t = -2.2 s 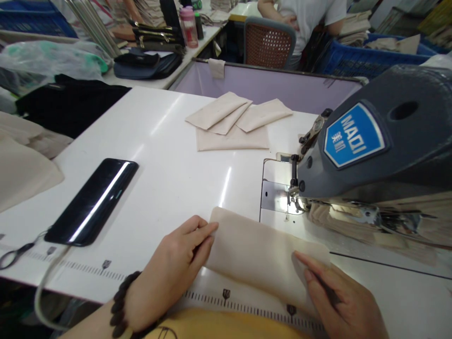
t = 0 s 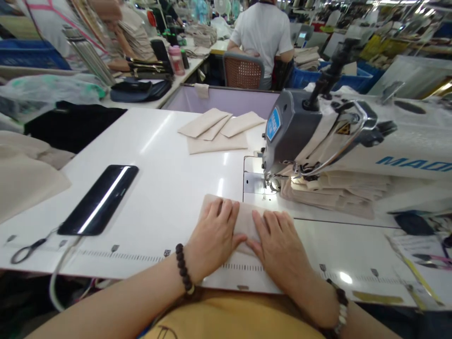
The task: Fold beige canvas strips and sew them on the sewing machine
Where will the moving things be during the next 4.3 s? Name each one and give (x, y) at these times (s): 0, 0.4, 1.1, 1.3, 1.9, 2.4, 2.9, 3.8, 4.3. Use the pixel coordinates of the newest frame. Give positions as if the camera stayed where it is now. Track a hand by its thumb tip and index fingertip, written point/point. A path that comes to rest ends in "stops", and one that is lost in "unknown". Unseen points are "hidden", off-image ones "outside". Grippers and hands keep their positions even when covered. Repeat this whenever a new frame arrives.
beige canvas strip: (244, 226) (244, 224) (248, 197) (250, 189) (247, 184) (254, 179) (255, 176) (252, 171) (251, 165)
left hand: (248, 236)/(240, 205) (240, 238)/(233, 202) (244, 197)/(242, 180) (255, 195)/(253, 192) (259, 199)/(256, 188) (260, 191)/(261, 183) (259, 190)/(262, 180) (263, 200)/(262, 202) (262, 193)/(263, 190)
right hand: (248, 237)/(253, 214) (252, 238)/(253, 213) (277, 223)/(261, 219) (275, 212)/(262, 215) (274, 208)/(265, 205) (276, 205)/(265, 201) (276, 205)/(265, 199) (277, 205)/(265, 198) (278, 204)/(266, 194)

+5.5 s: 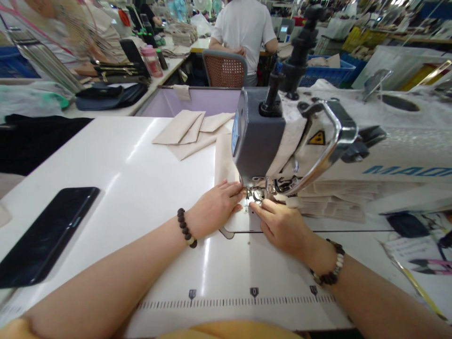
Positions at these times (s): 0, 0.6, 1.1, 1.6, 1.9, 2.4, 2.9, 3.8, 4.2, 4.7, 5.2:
beige canvas strip: (230, 173) (204, 219) (206, 211) (208, 188) (208, 182) (206, 182) (212, 206) (231, 193) (231, 187) (233, 184) (231, 181)
left hand: (243, 206)/(246, 199) (247, 241)/(246, 243) (246, 235)/(250, 234) (243, 209)/(250, 207) (242, 202)/(249, 198) (230, 196)/(237, 189) (182, 186)/(188, 170) (243, 218)/(246, 206) (245, 211)/(246, 199) (244, 207)/(247, 197) (243, 210)/(244, 208)
right hand: (263, 216)/(251, 206) (268, 236)/(256, 237) (266, 234)/(256, 234) (265, 219)/(249, 202) (266, 220)/(250, 203) (265, 219)/(250, 203) (266, 217)/(250, 204) (260, 226)/(250, 220) (260, 220)/(248, 211) (262, 220)/(248, 208) (262, 220)/(248, 207)

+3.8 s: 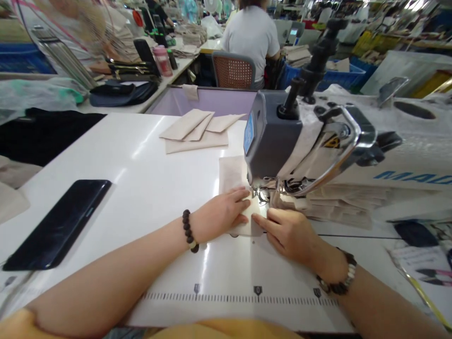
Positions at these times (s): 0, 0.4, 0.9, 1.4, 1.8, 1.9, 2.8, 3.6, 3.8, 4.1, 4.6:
beige canvas strip: (237, 192) (238, 186) (240, 183) (238, 180) (238, 178) (238, 175) (212, 193) (214, 205) (215, 194) (216, 183) (216, 180)
left hand: (248, 217)/(252, 205) (250, 211)/(252, 199) (249, 207)/(253, 197) (249, 209)/(250, 207) (250, 211)/(249, 210) (248, 208)/(251, 206) (257, 226)/(244, 211) (247, 228)/(247, 229) (246, 219)/(251, 217) (248, 208)/(253, 205) (246, 206)/(254, 199)
right hand: (265, 226)/(255, 220) (266, 220)/(254, 211) (267, 220)/(253, 208) (267, 221)/(253, 206) (268, 222)/(254, 207) (269, 220)/(254, 203) (269, 219)/(252, 203) (271, 226)/(260, 226) (269, 220)/(257, 211) (271, 218)/(256, 203) (270, 218)/(256, 204)

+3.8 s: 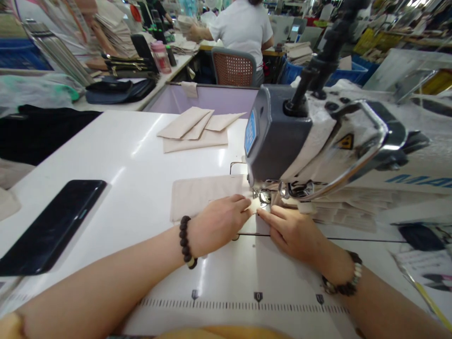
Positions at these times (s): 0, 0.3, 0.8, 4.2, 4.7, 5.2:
beige canvas strip: (214, 195) (214, 184) (216, 181) (197, 146) stops
beige canvas strip: hidden hidden hidden (257, 271) (218, 261) (227, 245)
left hand: (246, 222)/(251, 219) (248, 210)/(253, 207) (246, 208)/(254, 200) outside/(227, 316) (154, 295)/(187, 289) (181, 246)/(188, 246)
right hand: (270, 223)/(257, 212) (272, 221)/(257, 204) (271, 220)/(257, 206) (296, 336)/(269, 306) (287, 312)/(262, 293) (276, 256)/(281, 218)

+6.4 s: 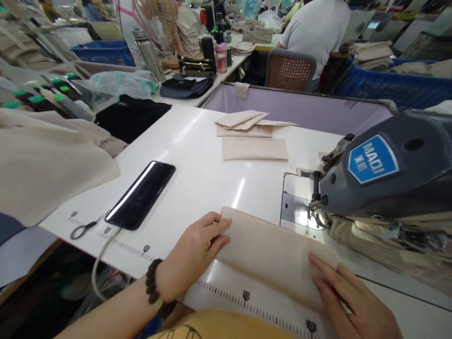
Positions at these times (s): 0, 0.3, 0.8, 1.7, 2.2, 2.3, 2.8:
beige canvas strip: (274, 254) (272, 255) (270, 253) (263, 248) (263, 247) (262, 248) (268, 247)
left hand: (225, 234)/(234, 224) (224, 233)/(232, 223) (223, 232)/(229, 228) (227, 230)/(227, 221) (229, 230)/(226, 221) (229, 229)/(226, 223) (259, 255)/(257, 230)
right hand: (321, 288)/(309, 262) (317, 284)/(308, 259) (314, 281)/(305, 256) (317, 269)/(301, 252) (315, 268)/(300, 253) (314, 267)/(302, 253) (302, 266)/(283, 251)

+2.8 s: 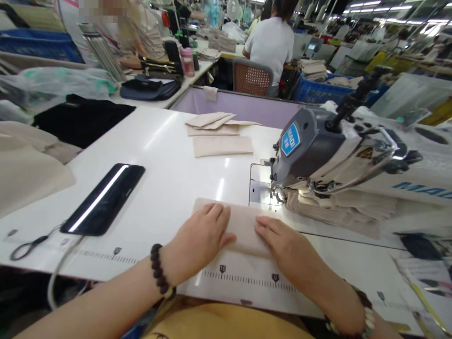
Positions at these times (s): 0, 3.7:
beige canvas strip: (239, 227) (248, 205)
left hand: (231, 235)/(229, 215) (257, 218)/(250, 201)
right hand: (265, 234)/(252, 227) (278, 237)/(262, 234)

